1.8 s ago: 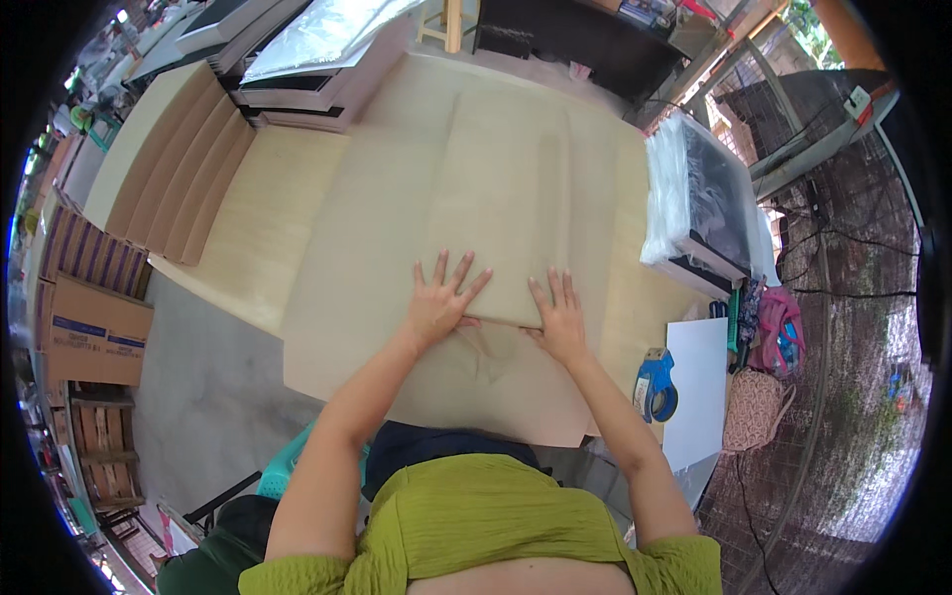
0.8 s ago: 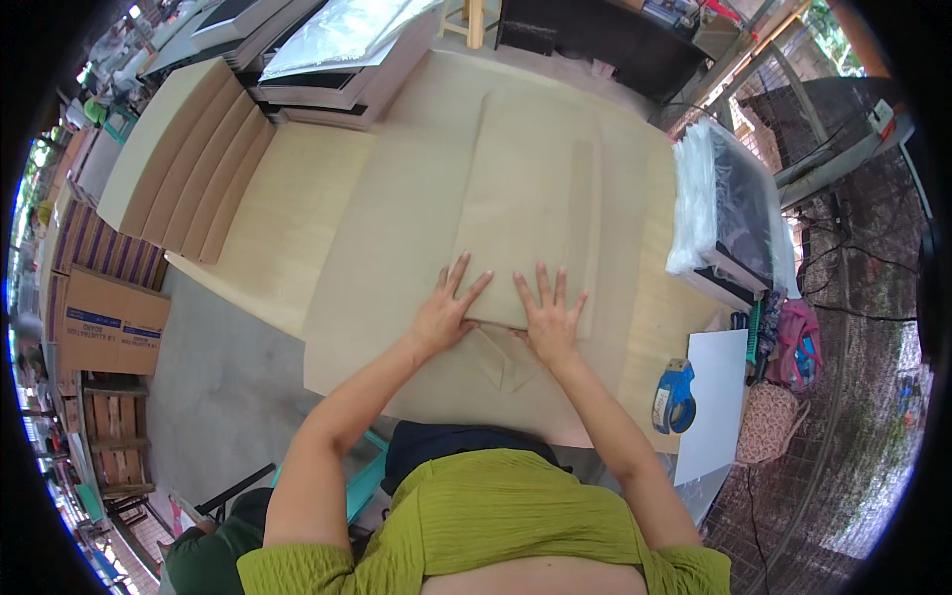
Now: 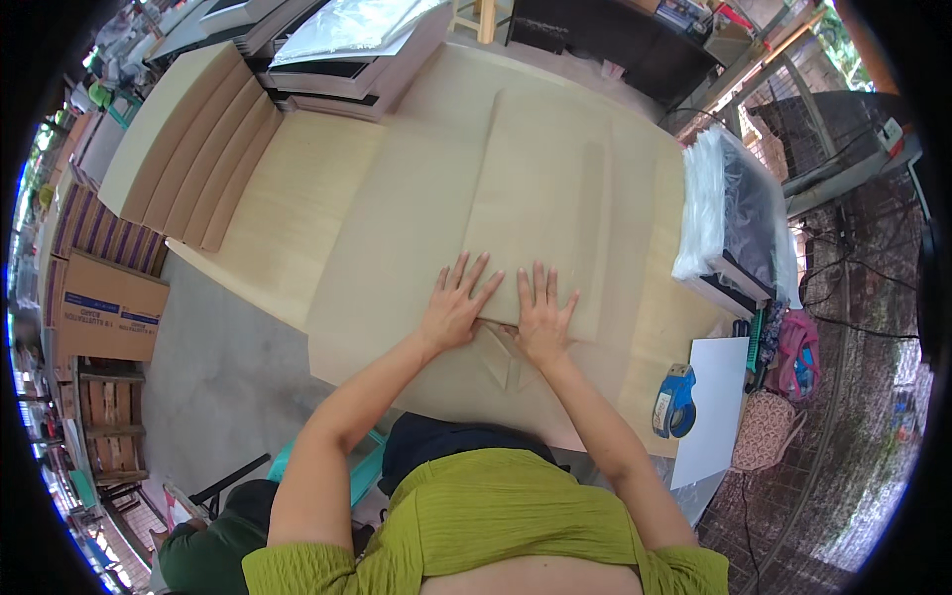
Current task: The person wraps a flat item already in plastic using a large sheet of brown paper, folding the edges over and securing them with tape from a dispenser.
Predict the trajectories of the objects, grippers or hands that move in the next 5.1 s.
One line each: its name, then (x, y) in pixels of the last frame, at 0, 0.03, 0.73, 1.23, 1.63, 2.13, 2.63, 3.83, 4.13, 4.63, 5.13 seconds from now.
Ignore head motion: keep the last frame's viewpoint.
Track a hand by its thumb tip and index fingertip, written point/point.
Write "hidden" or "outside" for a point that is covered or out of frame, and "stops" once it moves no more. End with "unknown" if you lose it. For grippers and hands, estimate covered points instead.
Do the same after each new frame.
brown paper-wrapped flat package: (541, 216) (540, 216) (535, 220) (535, 219) (538, 214) (535, 211) (514, 246) (527, 263) (523, 255) (508, 253) (508, 254)
left hand: (474, 317)/(500, 272) (475, 316)/(500, 272) (482, 380)/(503, 339) (483, 368)/(500, 330) (498, 336)/(493, 328) (459, 322)/(483, 285) (418, 353)/(446, 331) (471, 363)/(467, 353) (471, 364)/(467, 354) (464, 363)/(398, 327) (468, 346)/(400, 323)
right hand: (503, 330)/(522, 270) (504, 330)/(522, 270) (606, 359)/(627, 331) (547, 369)/(543, 337) (545, 354)/(542, 334) (540, 329)/(538, 329) (508, 377)/(504, 375) (526, 387)/(521, 352) (506, 375)/(512, 349) (489, 352)/(503, 343) (490, 337)/(506, 310)

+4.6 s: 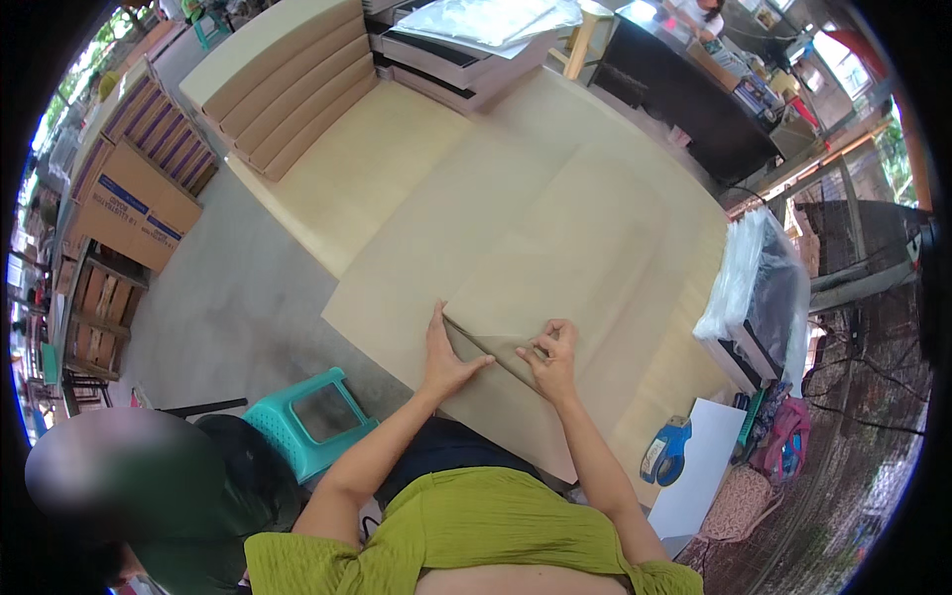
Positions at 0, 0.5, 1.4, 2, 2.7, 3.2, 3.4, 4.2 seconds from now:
blue tape dispenser: (665, 452) (665, 452) (665, 452) (665, 452) (667, 455) (513, 316) (515, 314) (604, 382)
left hand: (491, 357)/(441, 304) (499, 342)/(442, 302) (490, 340)/(474, 327) (499, 320)/(459, 287) (491, 316)/(454, 288) (499, 318)/(467, 294) (496, 319)/(461, 298) (500, 318)/(509, 290)
right hand: (517, 353)/(533, 348) (522, 339)/(545, 318) (514, 337)/(527, 338) (533, 324)/(552, 309) (656, 459)/(692, 433) (514, 322)/(508, 274) (507, 312)/(498, 273) (595, 385)/(592, 361)

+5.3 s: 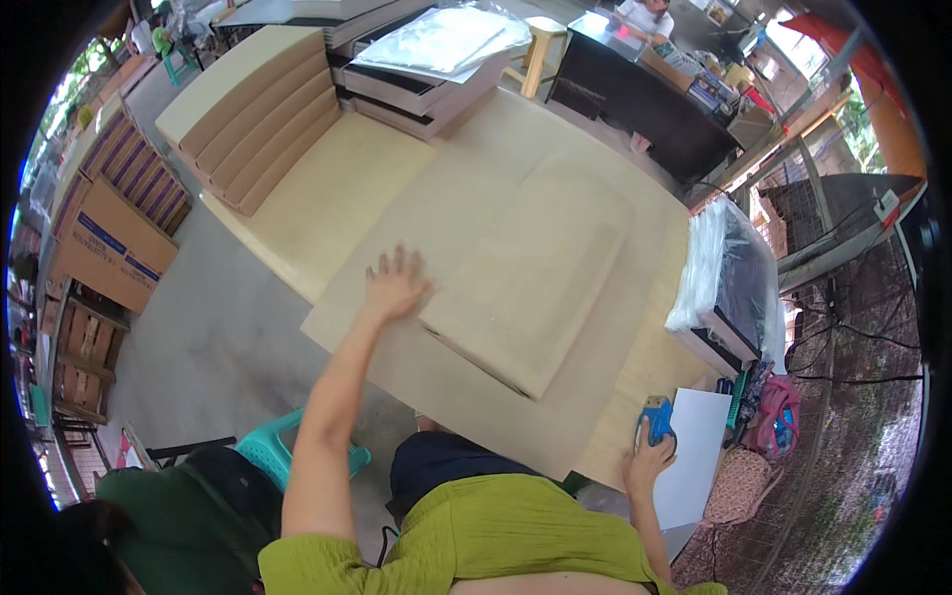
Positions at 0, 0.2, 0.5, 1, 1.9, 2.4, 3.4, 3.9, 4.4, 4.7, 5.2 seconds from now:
brown paper-wrapped flat package: (531, 272) (528, 272) (540, 287) (536, 300) (540, 304) (536, 295) (527, 290) (536, 286) (530, 279) (533, 285) (541, 289)
left hand: (432, 281)/(414, 251) (437, 272)/(426, 262) (496, 394)/(493, 370) (580, 263)/(571, 247) (549, 462)/(548, 421) (516, 388)/(512, 370) (558, 359)/(586, 338) (561, 355)/(587, 338) (557, 349)/(587, 331) (557, 350)/(587, 332) (462, 356)/(534, 337)
right hand: (636, 450)/(654, 417) (582, 364)/(606, 352) (593, 318)/(612, 309) (537, 406)/(521, 400) (596, 359)/(578, 316) (568, 389)/(567, 326) (548, 379)/(590, 365) (486, 431)/(482, 420) (558, 358)/(548, 357) (503, 393)/(491, 394) (452, 413)/(458, 402)

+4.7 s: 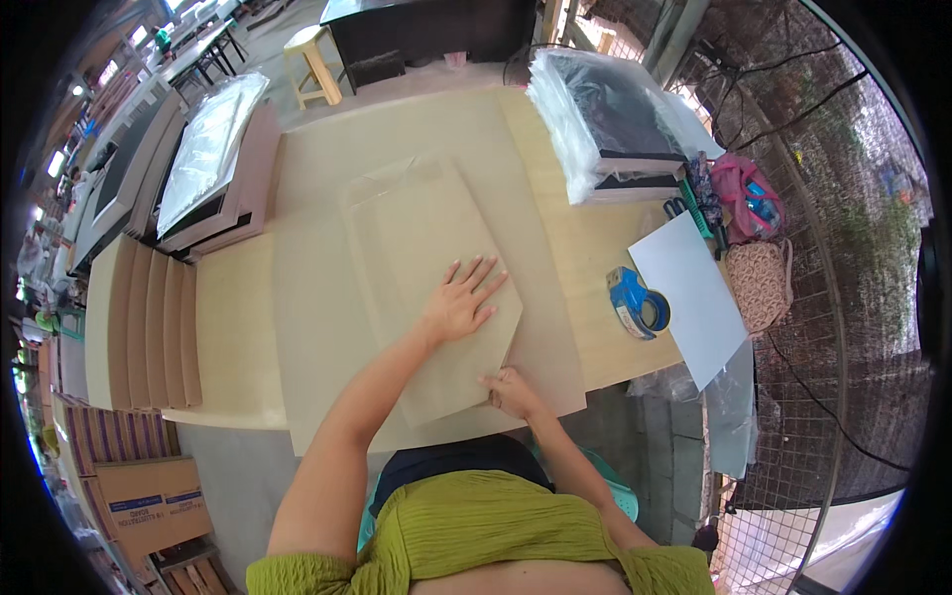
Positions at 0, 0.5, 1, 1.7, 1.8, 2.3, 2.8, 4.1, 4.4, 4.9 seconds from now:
left hand: (491, 308)/(504, 273) (417, 377)/(458, 317) (417, 371)/(445, 336) (412, 360)/(444, 335) (408, 362)/(440, 335) (420, 365)/(443, 329) (418, 360)/(439, 326) (429, 355)/(453, 337) (456, 359)/(454, 311) (440, 343)/(422, 299)
right hand: (477, 376)/(470, 383) (450, 424)/(451, 410) (459, 369)/(482, 355) (487, 350)/(485, 329) (498, 344)/(475, 322) (491, 405)/(501, 392) (436, 419)/(473, 377) (508, 384)/(509, 390) (566, 346)/(565, 344) (481, 289)/(498, 276)

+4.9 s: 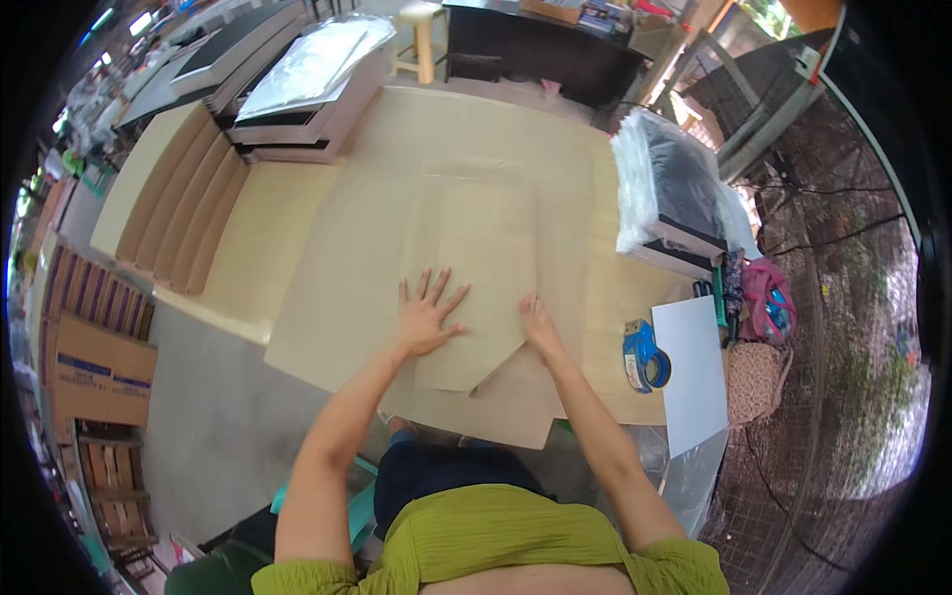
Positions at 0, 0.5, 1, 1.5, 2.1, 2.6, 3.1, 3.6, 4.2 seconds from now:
brown paper-wrapped flat package: (472, 268) (480, 259) (483, 253) stops
left hand: (467, 326)/(467, 280) (462, 353)/(466, 283) (459, 350)/(466, 288) (465, 340)/(470, 280) (461, 338)/(463, 280) (425, 333)/(445, 281) (429, 336)/(450, 287) (433, 359)/(451, 322) (441, 379)/(452, 339)
right hand: (521, 292)/(536, 289) (496, 347)/(498, 286) (502, 349)/(497, 294) (506, 345)/(511, 289) (495, 347)/(495, 287) (475, 343)/(476, 277) (475, 340)/(476, 279) (466, 344)/(470, 280) (510, 371)/(493, 344)

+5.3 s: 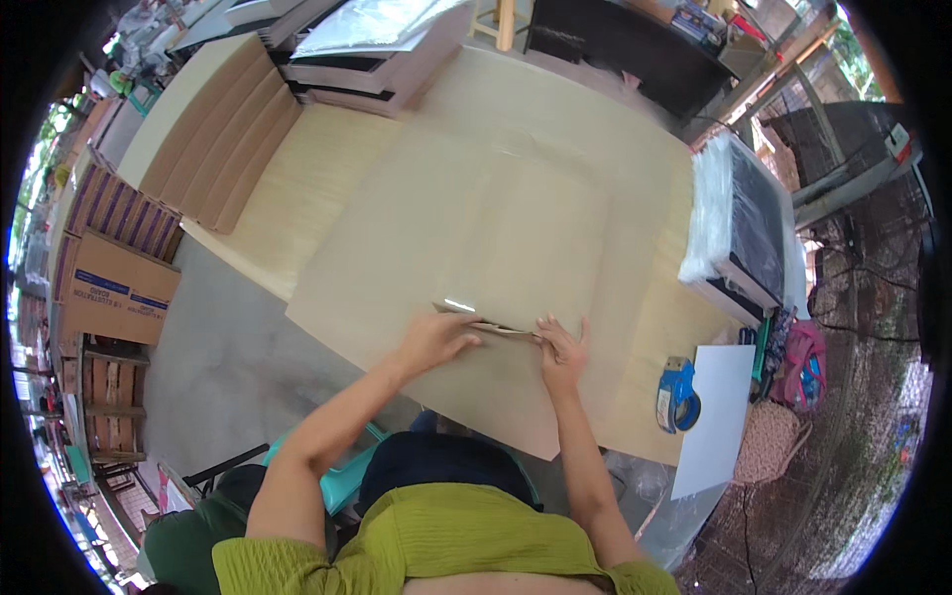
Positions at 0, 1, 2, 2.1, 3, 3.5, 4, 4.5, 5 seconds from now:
brown paper-wrapped flat package: (528, 238) (518, 271) (513, 261) (512, 257) (510, 254) (503, 255) (507, 252) (505, 245) (511, 251)
left hand: (476, 340)/(479, 320) (463, 342)/(458, 332) (458, 334)/(454, 317) (439, 326)/(438, 285) (468, 327)/(451, 319) (441, 321)/(388, 295) (459, 307)/(388, 285) (456, 293)/(393, 271) (458, 293)/(401, 281)
right hand: (543, 335)/(537, 332) (505, 368)/(510, 356) (492, 343)/(505, 342) (497, 342)/(509, 341) (495, 341)/(509, 343) (493, 340)/(507, 341) (490, 324)/(504, 327) (471, 321)/(486, 285) (665, 401)/(699, 379)

